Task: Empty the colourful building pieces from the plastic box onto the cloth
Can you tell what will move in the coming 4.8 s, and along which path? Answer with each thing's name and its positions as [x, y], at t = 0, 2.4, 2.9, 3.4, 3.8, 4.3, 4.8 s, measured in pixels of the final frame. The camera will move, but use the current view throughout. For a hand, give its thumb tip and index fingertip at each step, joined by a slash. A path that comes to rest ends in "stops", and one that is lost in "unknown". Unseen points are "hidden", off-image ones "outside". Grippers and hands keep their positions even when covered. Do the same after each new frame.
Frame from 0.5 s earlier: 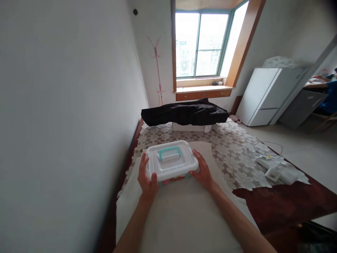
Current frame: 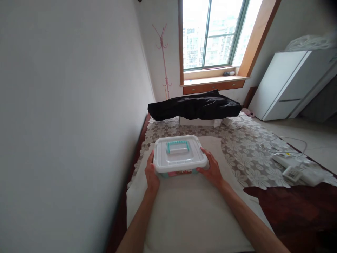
mint green plastic box: [179, 167] [179, 159] [180, 141] [182, 146] [182, 142] [181, 141] [181, 139]
white lid with teal handle: [179, 152] [243, 147] stops
pile of colourful building pieces: hidden [179, 159] [181, 141] [183, 146] [183, 146] [186, 158] [185, 165]
left hand: [151, 163]/[153, 152] [156, 159]/[161, 153] [162, 143]/[162, 140] [165, 149]/[164, 154] [165, 150]/[163, 152] [166, 151]/[163, 150] [166, 153]/[161, 147]
right hand: [197, 166]/[202, 148] [232, 148]/[227, 143] [204, 140]/[203, 134] [202, 145]/[206, 138] [203, 147]/[208, 136] unknown

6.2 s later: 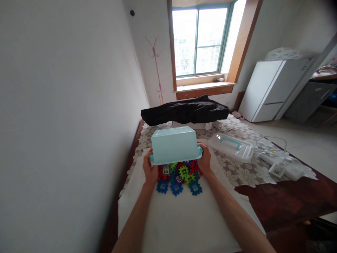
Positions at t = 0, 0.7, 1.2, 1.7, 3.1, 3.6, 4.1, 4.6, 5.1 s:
mint green plastic box: [175, 145] [174, 144] [172, 141] [162, 138] [136, 137] [136, 138] [138, 136] [134, 137] [133, 136]
pile of colourful building pieces: [179, 176] [179, 176] [179, 176] [179, 176] hidden [173, 169] [174, 171] [176, 170] [179, 168]
left hand: [157, 158]/[153, 152] [157, 159]/[151, 153] [155, 156]/[150, 151] [149, 153]/[147, 154] [136, 155]/[137, 155] [137, 154]/[137, 155] [139, 153]/[139, 154] [136, 154]/[135, 154] [134, 152]/[133, 153]
right hand: [197, 150]/[197, 145] [197, 151]/[197, 143] [196, 148]/[196, 143] [190, 152]/[193, 141] unknown

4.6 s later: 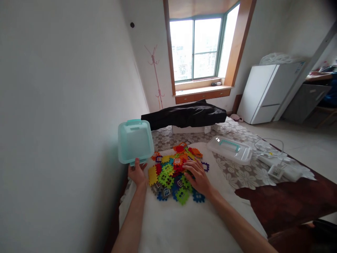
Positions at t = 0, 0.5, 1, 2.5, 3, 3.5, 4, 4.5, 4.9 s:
mint green plastic box: [135, 142] [135, 142] [134, 151] [136, 150] [151, 135] [198, 128] [214, 133] [223, 138] [218, 141]
white lid with teal handle: [230, 149] [230, 149] [230, 149] [230, 149] [230, 149] [240, 139] [258, 150] [254, 154] [253, 147]
left hand: [138, 159]/[136, 160] [136, 157]/[135, 158] [127, 161]/[129, 162] [136, 160]/[134, 162] [155, 158]/[148, 155] [204, 151]/[195, 144] [226, 147]/[216, 144] [229, 154]/[226, 151] [230, 158]/[234, 160]
right hand: [186, 174]/[182, 167] [191, 166]/[188, 164] [191, 166]/[188, 166] [194, 164]/[191, 164] [204, 157]/[200, 157] [238, 152]/[238, 145] [240, 153]/[255, 147] [238, 152]/[249, 145] [234, 153]/[248, 145]

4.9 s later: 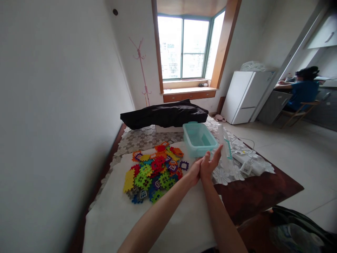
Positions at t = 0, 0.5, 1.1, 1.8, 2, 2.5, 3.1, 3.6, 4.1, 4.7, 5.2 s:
mint green plastic box: [200, 140] [200, 140] [200, 140] [200, 140] [200, 140] [200, 140] [200, 140] [200, 140] [200, 140] [179, 144] [178, 143]
white lid with teal handle: [225, 148] [190, 146] [117, 147] [123, 147] stops
left hand: [206, 158]/[210, 159] [163, 153]/[171, 151] [112, 158]/[112, 156] unknown
right hand: [209, 153]/[221, 145] [181, 171]/[179, 159] [171, 166]/[167, 165] [171, 166]/[168, 165] [173, 164]/[170, 164] [171, 163]/[174, 155] [176, 155]/[170, 155] [182, 156]/[179, 155] [177, 171]/[173, 174] [189, 151]/[191, 144] [191, 150]/[192, 147]

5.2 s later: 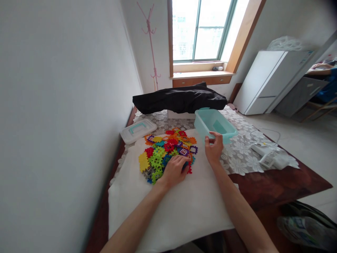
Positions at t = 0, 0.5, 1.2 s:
mint green plastic box: [215, 126] [199, 116] [219, 151]
left hand: [188, 166]/[191, 163] [193, 174]/[196, 175] [191, 161]/[195, 160]
right hand: [208, 137]/[210, 134] [217, 139]/[216, 142] [253, 155]/[246, 159]

